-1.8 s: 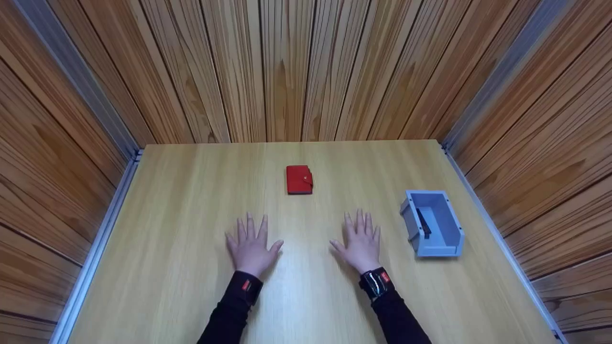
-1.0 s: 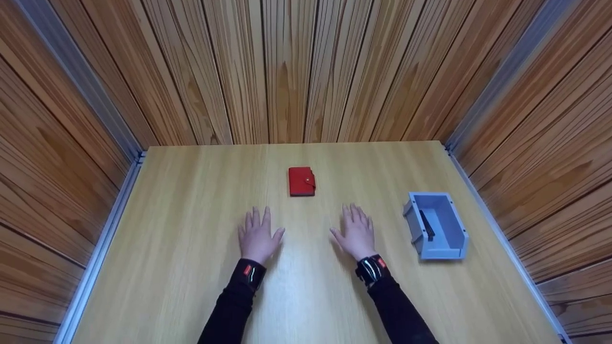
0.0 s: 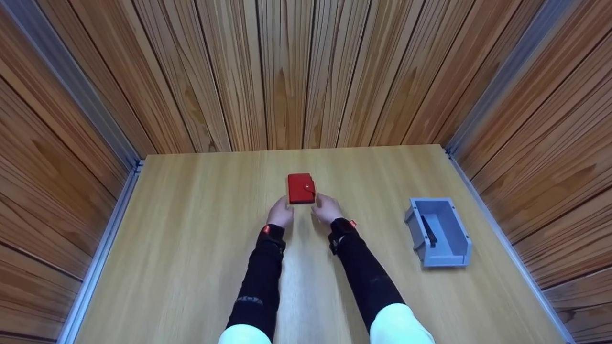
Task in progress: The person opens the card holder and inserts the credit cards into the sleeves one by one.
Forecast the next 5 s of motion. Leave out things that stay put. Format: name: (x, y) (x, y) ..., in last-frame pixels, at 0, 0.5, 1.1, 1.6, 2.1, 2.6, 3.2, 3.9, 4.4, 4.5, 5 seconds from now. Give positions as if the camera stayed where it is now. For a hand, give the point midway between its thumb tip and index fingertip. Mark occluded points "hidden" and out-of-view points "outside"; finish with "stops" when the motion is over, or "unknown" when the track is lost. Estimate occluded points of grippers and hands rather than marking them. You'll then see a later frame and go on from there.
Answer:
red card holder: (301, 188) (300, 189) (301, 204) (303, 214) (308, 226) (314, 234) (316, 238) stops
left hand: (294, 203) (300, 203) (297, 211) (296, 224) (301, 237) (307, 245) (309, 248) stops
right hand: (319, 202) (318, 199) (321, 209) (321, 222) (327, 235) (334, 243) (335, 247) (337, 249) (336, 248) (336, 244) (328, 238)

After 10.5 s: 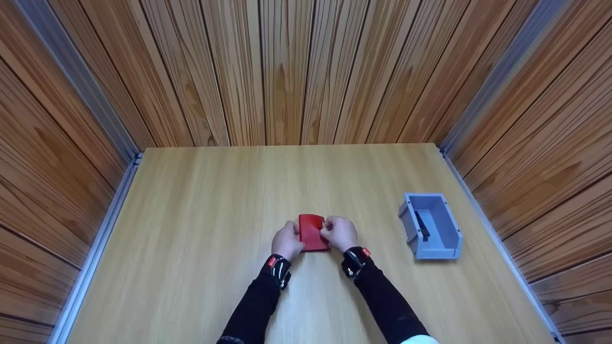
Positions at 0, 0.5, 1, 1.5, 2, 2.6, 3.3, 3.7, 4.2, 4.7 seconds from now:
left hand: (304, 242) (305, 240) (315, 236) stops
right hand: (330, 231) (329, 233) (330, 233) (329, 232) (332, 231) (337, 230) (338, 230) (341, 231) stops

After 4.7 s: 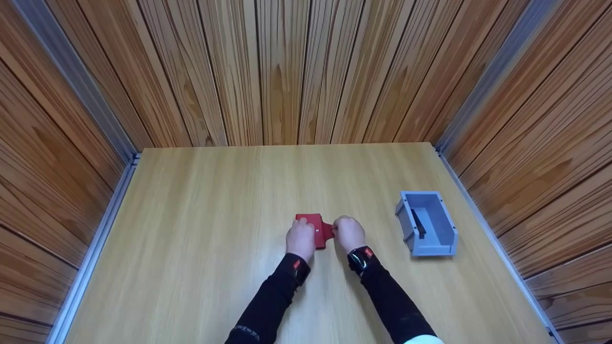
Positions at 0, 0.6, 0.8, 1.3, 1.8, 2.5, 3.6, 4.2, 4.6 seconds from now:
red card holder: (311, 231) (310, 230) (310, 231) (310, 229) (312, 229) (309, 230) (299, 233) stops
left hand: (315, 234) (329, 238) (328, 237) (323, 234) (313, 229) (297, 226) (274, 237) stops
right hand: (340, 232) (340, 231) (341, 232) (340, 232) (340, 231) (341, 232) (339, 232) (336, 228) (323, 224)

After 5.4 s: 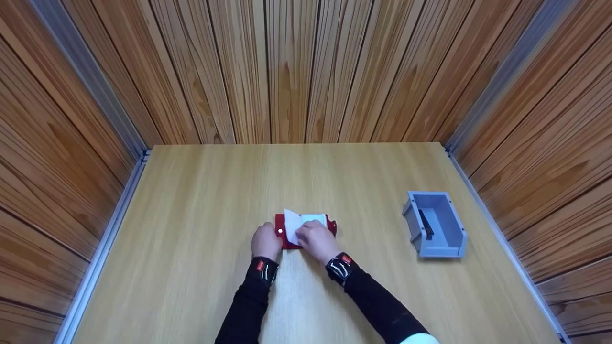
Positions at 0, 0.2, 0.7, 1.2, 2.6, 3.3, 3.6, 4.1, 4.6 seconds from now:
right hand: (303, 237) (301, 239) (299, 242) (299, 242) (316, 222) (325, 220) (325, 220) (325, 224) (323, 228)

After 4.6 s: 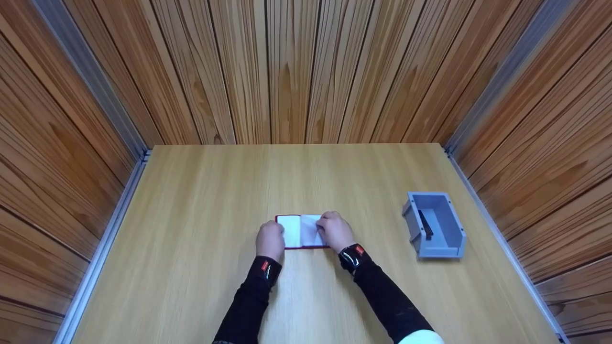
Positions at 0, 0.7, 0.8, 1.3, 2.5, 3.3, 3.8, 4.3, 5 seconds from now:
right hand: (323, 229) (322, 224) (321, 221) (311, 219) (303, 234) (303, 234) (303, 234) (303, 234) (352, 214)

